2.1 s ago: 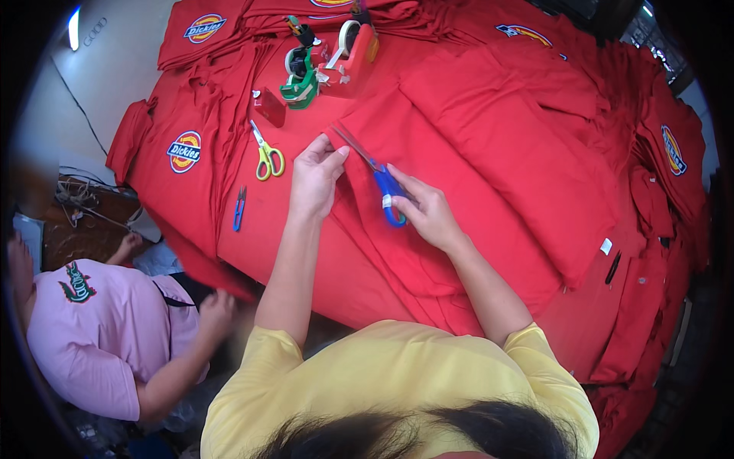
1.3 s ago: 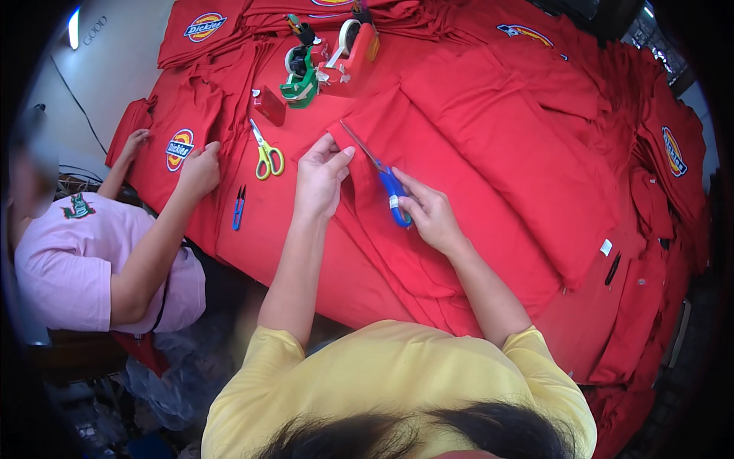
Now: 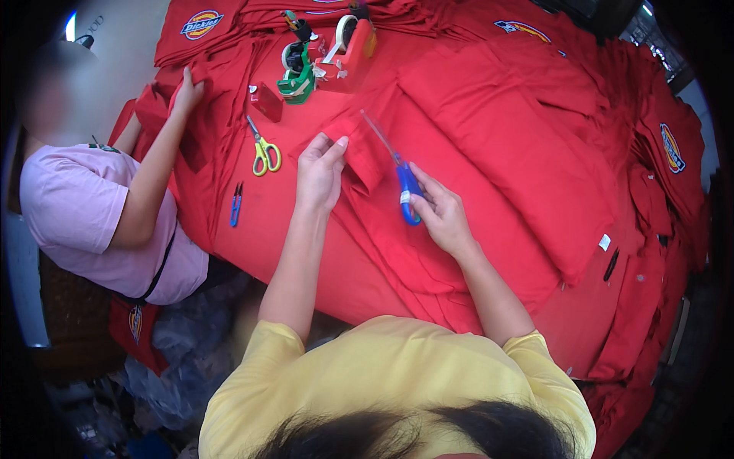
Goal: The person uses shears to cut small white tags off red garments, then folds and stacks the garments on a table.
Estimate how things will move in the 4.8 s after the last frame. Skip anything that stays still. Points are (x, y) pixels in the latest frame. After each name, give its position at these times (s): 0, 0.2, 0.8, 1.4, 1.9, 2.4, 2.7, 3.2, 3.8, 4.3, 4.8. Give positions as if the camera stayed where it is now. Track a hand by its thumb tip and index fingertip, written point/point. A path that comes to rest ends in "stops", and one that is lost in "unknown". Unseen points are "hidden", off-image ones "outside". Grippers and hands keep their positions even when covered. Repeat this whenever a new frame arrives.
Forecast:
blue-handled shears: (401, 172) (391, 177) (590, 227) (589, 321) (589, 321) (589, 321) (589, 321) (589, 321) (589, 321) (589, 322) (519, 322)
red T-shirt: (444, 193) (444, 191) (429, 198) (429, 198) (429, 198) (422, 210) (435, 222) (551, 255) stops
left hand: (342, 137)/(347, 127) (347, 140)/(350, 129) (279, 131)/(274, 133) (299, 235)/(295, 228) (384, 169)/(370, 138) (374, 246)/(378, 234) (320, 142)/(308, 136) (453, 57)/(430, 32) (443, 393)/(462, 379) (435, 321)/(419, 318) (430, 313)/(433, 315)
right hand: (412, 195)/(413, 164) (405, 206)/(406, 171) (587, 243)/(592, 225) (555, 282)/(557, 272) (469, 387)/(466, 384) (462, 358)/(466, 346) (474, 365)/(474, 357) (633, 256)/(636, 244) (581, 321)/(594, 317) (580, 327)/(584, 316) (510, 331)/(525, 308)

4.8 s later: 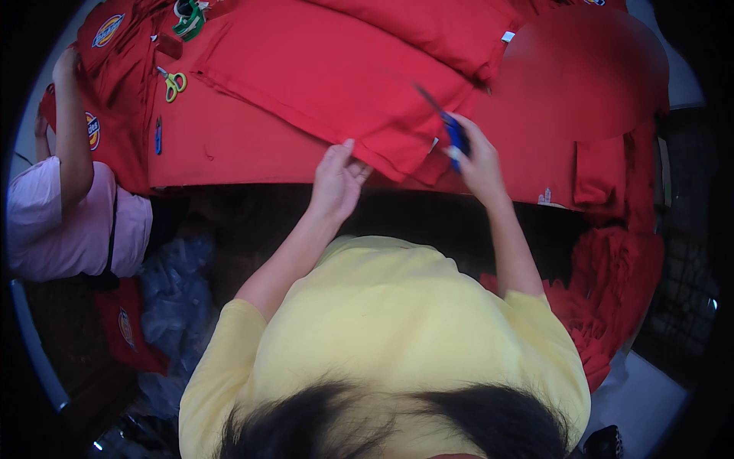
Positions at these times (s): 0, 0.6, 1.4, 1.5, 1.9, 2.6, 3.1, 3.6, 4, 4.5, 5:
blue-handled shears: (450, 124) (450, 175) (398, 143) (400, 140) (400, 141) (405, 138) (407, 150) (413, 156) (422, 160) (423, 170) (412, 156)
red T-shirt: (333, 86) (341, 68) (337, 56) (336, 56) (338, 53) (337, 53) (340, 61) stops
left hand: (346, 142)/(351, 144) (350, 73)/(345, 59) (359, 87)/(366, 70) (364, 91)/(371, 73) (369, 89)/(375, 73) (370, 104)/(368, 80) (376, 119)/(373, 98) (377, 126)/(376, 105) (365, 117)/(369, 113) (357, 118)/(359, 103) (368, 119)/(367, 99)
right hand: (451, 149)/(454, 116) (449, 197)/(458, 166) (401, 177)/(414, 138) (400, 174)/(413, 135) (403, 171)/(412, 133) (415, 170)/(414, 137) (415, 185)/(420, 141) (421, 190)/(423, 149) (439, 183)/(421, 161) (434, 201)/(436, 162) (426, 185)/(423, 151)

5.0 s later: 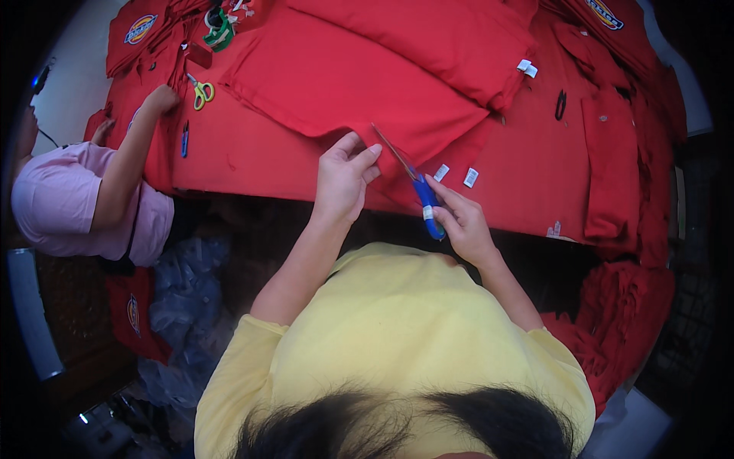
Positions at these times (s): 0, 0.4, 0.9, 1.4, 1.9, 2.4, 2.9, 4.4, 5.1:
blue-handled shears: (417, 184) (412, 174) (405, 170) (393, 166) (384, 161) (378, 155) (373, 152) (357, 132) (333, 113)
red T-shirt: (358, 90) (357, 84) (357, 82) (351, 83) (347, 82) (344, 80) (341, 81) (334, 75) (329, 69)
left hand: (377, 146)/(378, 127) (383, 151)/(377, 129) (375, 146)/(368, 121) (357, 137)/(354, 116) (349, 135)/(343, 111) (351, 142)/(344, 112) (333, 122)/(333, 106) (311, 107)/(310, 88) (299, 98)/(298, 79)
right hand: (431, 212)/(430, 179) (429, 197)/(425, 162) (423, 192)/(416, 158) (408, 191)/(405, 152) (401, 182)/(395, 146) (395, 176)/(389, 144) (387, 181)/(388, 142) (372, 156)/(370, 128) (350, 132)/(344, 105)

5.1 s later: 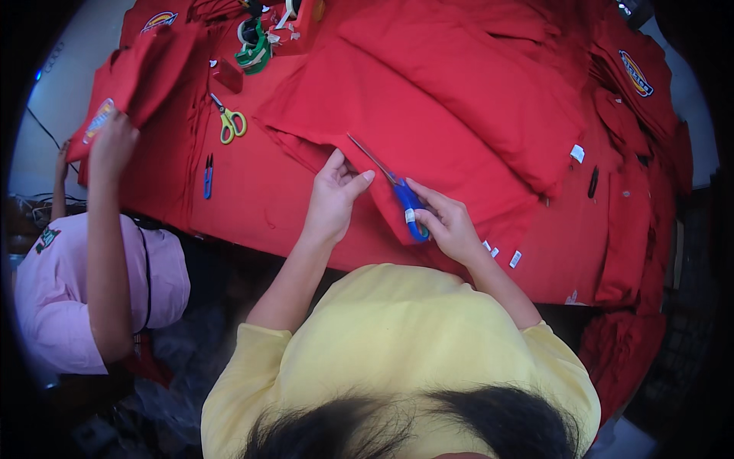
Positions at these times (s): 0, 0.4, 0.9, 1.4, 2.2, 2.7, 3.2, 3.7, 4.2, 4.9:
blue-handled shears: (399, 188) (387, 169) (395, 121) (377, 127) (364, 132) (360, 127) (353, 114) (341, 104) (339, 94) (348, 84)
red T-shirt: (404, 140) (405, 144) (391, 144) (400, 159) (404, 147) stops
left hand: (368, 170)/(364, 142) (357, 159)/(351, 133) (364, 167)/(358, 159) (339, 143)/(338, 136) (328, 132)/(327, 118) (333, 134)/(326, 114) (317, 119)/(313, 104) (309, 113)/(306, 98) (316, 118)/(311, 101) (324, 121)/(312, 97)
right hand: (417, 213)/(411, 180) (406, 201)/(399, 167) (398, 169)/(400, 132) (391, 170)/(391, 140) (388, 180)/(383, 148) (384, 182)/(378, 149) (379, 167)/(369, 139) (369, 160)/(360, 134) (367, 152)/(359, 125) (372, 143)/(362, 120)

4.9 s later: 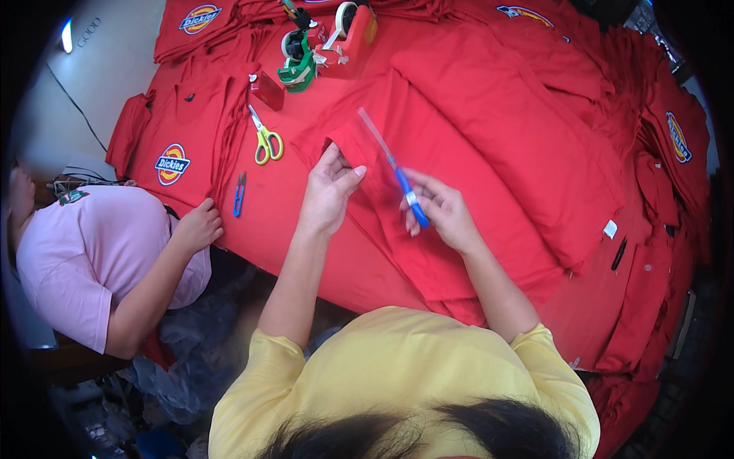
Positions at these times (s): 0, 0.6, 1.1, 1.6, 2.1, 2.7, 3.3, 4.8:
blue-handled shears: (400, 177) (406, 155) (607, 276) (601, 321) (588, 363) (588, 363) (588, 363) (516, 360)
red T-shirt: (442, 190) (438, 190) (432, 201) (432, 201) (432, 201) (444, 221) (579, 268) (579, 268)
red T-shirt: hidden hidden hidden hidden hidden hidden (442, 232) (451, 201)
left hand: (364, 169)/(355, 138) (332, 147)/(332, 140) (334, 159)/(333, 150) (385, 279)/(385, 274) (366, 297)/(364, 284) (411, 352)/(417, 344) (391, 245)/(375, 248) (449, 193)/(453, 194)
right hand: (411, 199)/(404, 169) (411, 184)/(412, 150) (599, 283)/(609, 269) (586, 314)/(590, 308) (475, 372)/(476, 369) (472, 337)/(470, 332) (626, 233)/(629, 232) (487, 329)/(499, 302)

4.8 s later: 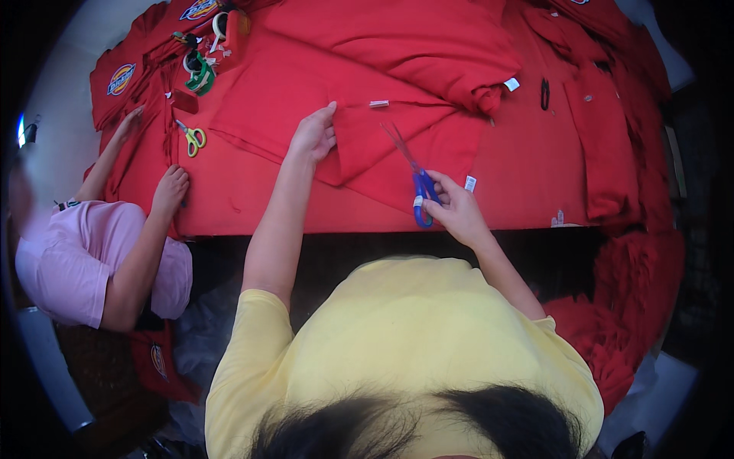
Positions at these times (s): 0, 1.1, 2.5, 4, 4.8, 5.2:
blue-handled shears: (419, 178) (387, 168) (393, 178) (392, 167) (409, 172) (392, 201)
left hand: (332, 102)/(343, 106) (352, 132)/(353, 118) (359, 140)/(359, 124) (356, 146)/(352, 125) (345, 166)/(327, 143) (346, 168)/(341, 156)
right hand: (424, 202)/(425, 175) (398, 197)/(401, 160) (405, 202)/(406, 168) (411, 192)/(403, 166) (428, 186)/(417, 173) (417, 207)/(401, 205)

